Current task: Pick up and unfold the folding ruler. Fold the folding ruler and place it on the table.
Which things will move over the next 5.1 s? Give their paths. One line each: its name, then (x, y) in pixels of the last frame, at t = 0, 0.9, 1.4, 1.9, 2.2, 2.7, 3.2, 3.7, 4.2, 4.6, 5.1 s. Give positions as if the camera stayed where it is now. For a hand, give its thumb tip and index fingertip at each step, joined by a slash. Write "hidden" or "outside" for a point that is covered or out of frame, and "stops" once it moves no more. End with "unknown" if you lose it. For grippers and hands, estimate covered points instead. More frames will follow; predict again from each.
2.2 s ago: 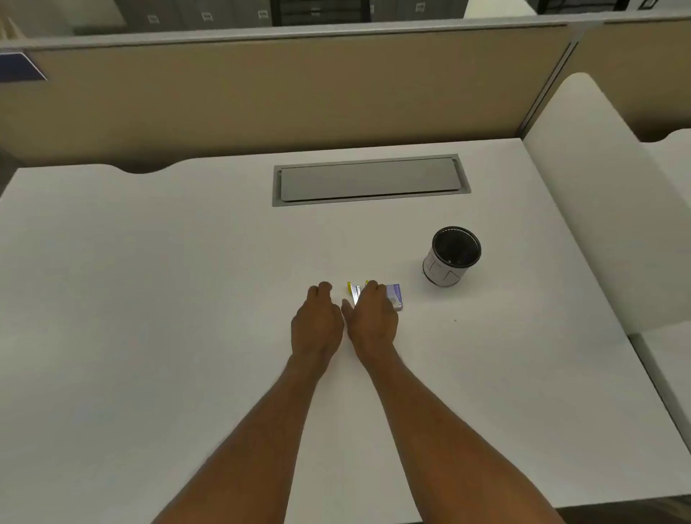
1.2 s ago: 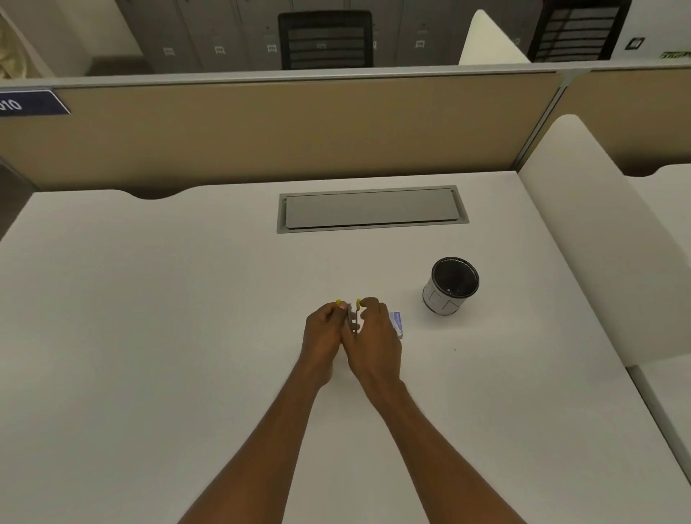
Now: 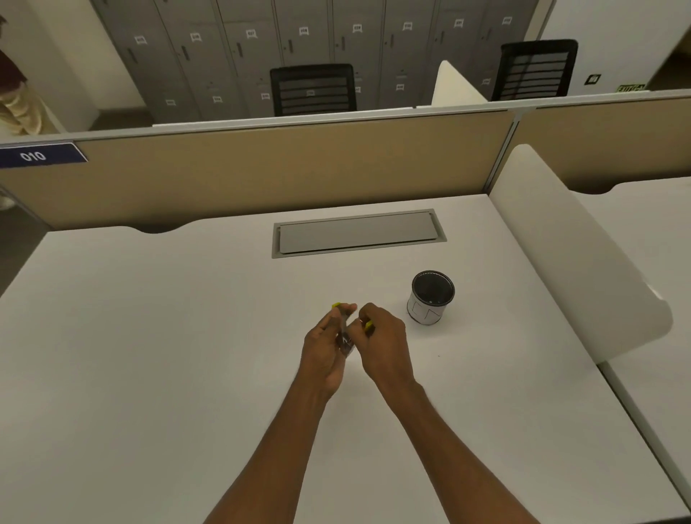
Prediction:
metal stapler with yellow tips (ruler-like when unfolded): (347, 333) (366, 325) (371, 359) (354, 359) (350, 359) (349, 374) (354, 377) (353, 369) (348, 361) (347, 365) (343, 371)
left hand: (339, 311)/(354, 308) (324, 313)/(337, 318) (355, 321)/(376, 329) (347, 320)/(368, 321) (343, 323)/(360, 318) (343, 336)/(361, 335) (350, 341)/(367, 342) (347, 334)/(361, 337) (343, 327)/(358, 330) (345, 327)/(361, 331) (345, 333)/(359, 335)
right hand: (356, 320)/(355, 327) (395, 324)/(389, 322) (385, 303)/(380, 292) (357, 304)/(356, 291) (352, 322)/(352, 310) (349, 335)/(348, 310) (352, 338)/(353, 327) (355, 345)/(353, 340) (348, 356)/(346, 353) (359, 333)/(357, 316) (349, 349)/(350, 337)

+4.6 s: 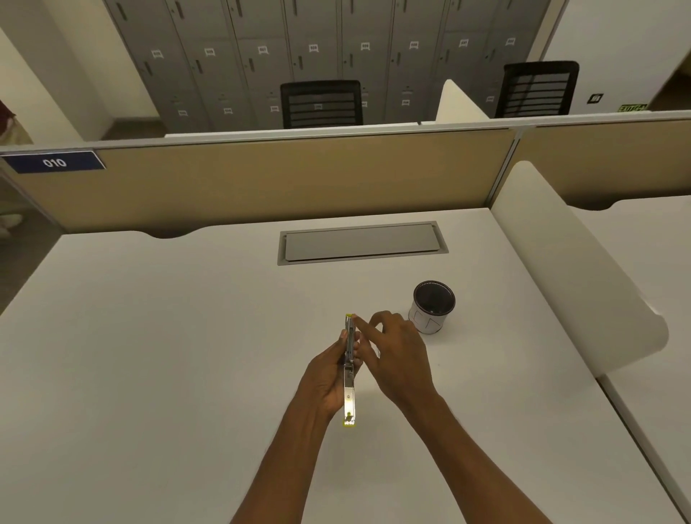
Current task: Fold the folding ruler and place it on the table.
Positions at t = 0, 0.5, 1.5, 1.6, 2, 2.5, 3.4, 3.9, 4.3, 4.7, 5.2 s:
metal stapler with yellow tips (ruler-like when unfolded): (349, 370) (345, 376) (347, 384) (347, 384) (351, 389) (349, 389) (345, 392) (352, 380) (371, 362) (381, 350) (370, 344)
left hand: (348, 333)/(363, 337) (348, 339)/(360, 341) (347, 348)/(359, 351) (349, 348)/(359, 351) (353, 354)/(361, 359) (348, 353)/(360, 360) (345, 356)/(358, 361) (352, 347)/(364, 349) (368, 332)/(386, 335) (379, 323)/(393, 327) (367, 320)/(378, 323)
right hand: (361, 339)/(360, 322) (351, 354)/(353, 342) (347, 357)/(350, 361) (348, 357)/(352, 365) (362, 386)/(364, 387) (349, 368)/(352, 368) (349, 364)/(348, 359) (367, 343)/(359, 336) (392, 326)/(386, 324) (421, 302)/(420, 299) (429, 305)/(431, 293)

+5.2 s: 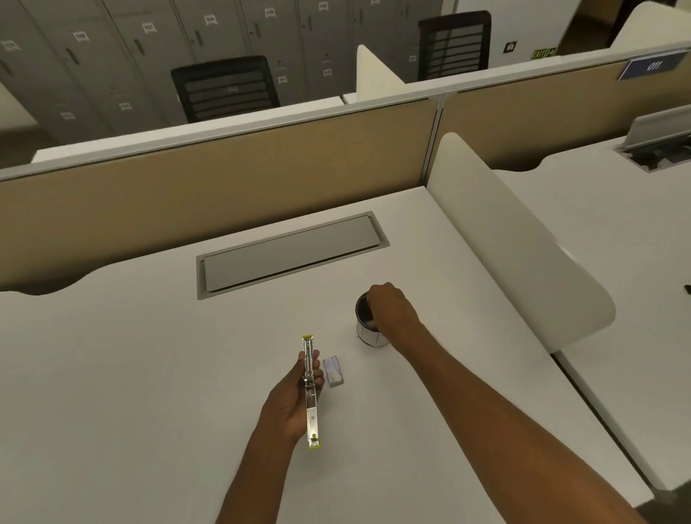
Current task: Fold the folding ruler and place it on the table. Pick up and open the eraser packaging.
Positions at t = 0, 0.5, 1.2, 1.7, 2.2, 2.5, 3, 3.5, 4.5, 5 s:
metal stapler with yellow tips (ruler-like when unfolded): (311, 391) (305, 390) (272, 428) (257, 461) (260, 442) (269, 443) (272, 441) (281, 508) stops
small blue and white box: (334, 371) (334, 371) (334, 371) (334, 371) (334, 371) (334, 371) (334, 371) (315, 376) (323, 388) (324, 394)
left hand: (307, 355)/(321, 355) (302, 355)/(317, 354) (280, 375)/(294, 375) (270, 397)/(286, 395) (276, 389)/(283, 389) (284, 389)/(280, 396) (288, 391)/(279, 407) (290, 359)/(293, 354) (320, 382)/(321, 362) (326, 387)/(318, 372)
right hand: (375, 320)/(375, 304) (375, 319)/(377, 313) (285, 408)/(284, 392) (284, 420)/(292, 405) (280, 446)/(289, 438) (294, 441)/(297, 437) (334, 383)/(325, 350) (312, 389)/(313, 362) (336, 403)/(333, 380) (334, 401)/(328, 390)

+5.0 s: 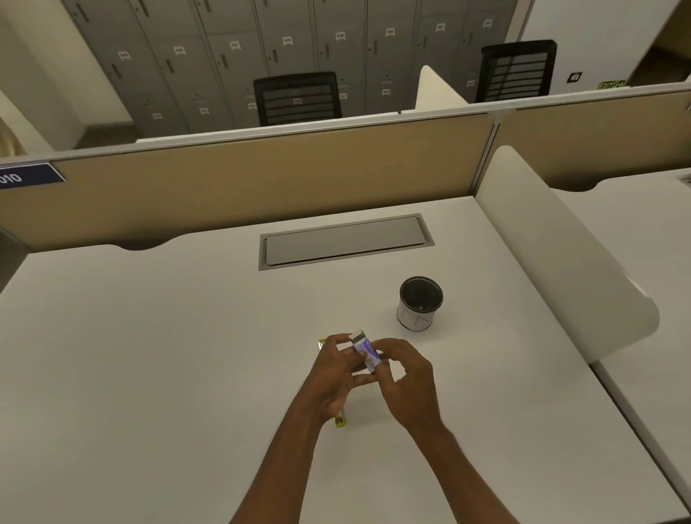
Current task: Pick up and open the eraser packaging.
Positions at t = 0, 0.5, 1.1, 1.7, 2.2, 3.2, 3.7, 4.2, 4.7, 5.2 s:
small blue and white box: (367, 352) (361, 347) (357, 351) (354, 350) (352, 354) (353, 353) (350, 346) (352, 350) (356, 351) (383, 348)
left hand: (369, 347)/(361, 337) (364, 341)/(368, 328) (369, 357)/(365, 334) (367, 353)/(363, 334) (369, 356)/(365, 337) (370, 355)/(365, 336) (365, 350)/(358, 331) (367, 354)/(361, 334) (373, 355)/(369, 336) (395, 361)/(384, 333)
right hand: (377, 356)/(373, 346) (379, 337)/(377, 328) (383, 336)/(386, 329) (372, 334)/(383, 332) (372, 342)/(380, 342) (375, 335)/(383, 332) (389, 327)/(386, 327) (378, 340)/(377, 340) (371, 343)/(373, 346) (393, 353)/(398, 352)

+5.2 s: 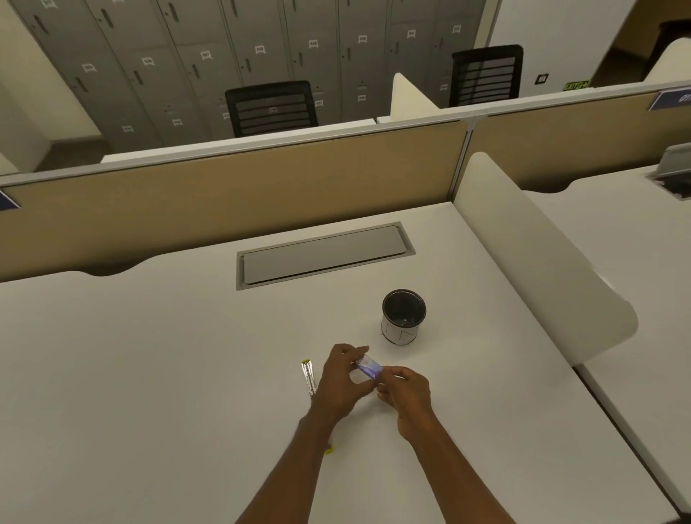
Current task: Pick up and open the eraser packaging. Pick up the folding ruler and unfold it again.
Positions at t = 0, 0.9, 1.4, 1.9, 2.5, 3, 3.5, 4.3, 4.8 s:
metal stapler with yellow tips (ruler-like when unfolded): (313, 394) (313, 394) (277, 402) (266, 402) (271, 410) (275, 405) (260, 408) (275, 422) (269, 431)
left hand: (380, 380)/(368, 350) (312, 360)/(312, 346) (297, 393)/(306, 404) (308, 398)/(315, 402) (308, 399)/(311, 407) (303, 397)/(306, 395) (311, 374)/(313, 365) (307, 384)/(313, 377) (312, 384)/(320, 373)
right hand: (378, 372)/(383, 371) (358, 369)/(351, 364) (314, 390)/(310, 384) (316, 395)/(305, 389) (316, 395)/(304, 387) (329, 386)/(323, 387) (334, 346)/(321, 336) (327, 363)/(320, 359) (320, 381)/(324, 375)

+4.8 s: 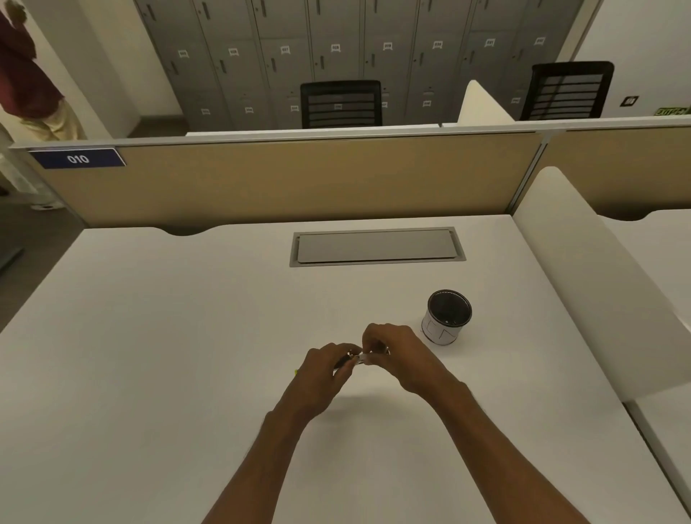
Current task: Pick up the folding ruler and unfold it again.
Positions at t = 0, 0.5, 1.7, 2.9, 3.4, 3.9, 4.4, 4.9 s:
metal stapler with yellow tips (ruler-like when unfolded): (348, 361) (348, 360) (356, 364) (355, 367) (358, 366) (366, 367) (370, 365) (360, 397)
left hand: (354, 359)/(362, 351) (352, 360)/(361, 353) (355, 363)/(361, 350) (352, 364)/(360, 350) (355, 363)/(359, 352) (371, 365)/(379, 360) (375, 365)/(377, 361) (371, 367)/(374, 365)
right hand: (363, 357)/(367, 352) (366, 358)/(362, 359) (374, 357)/(370, 359) (367, 362)/(379, 355) (388, 356)/(390, 351) (380, 354)/(388, 342) (384, 342)/(386, 335) (369, 340)/(369, 331)

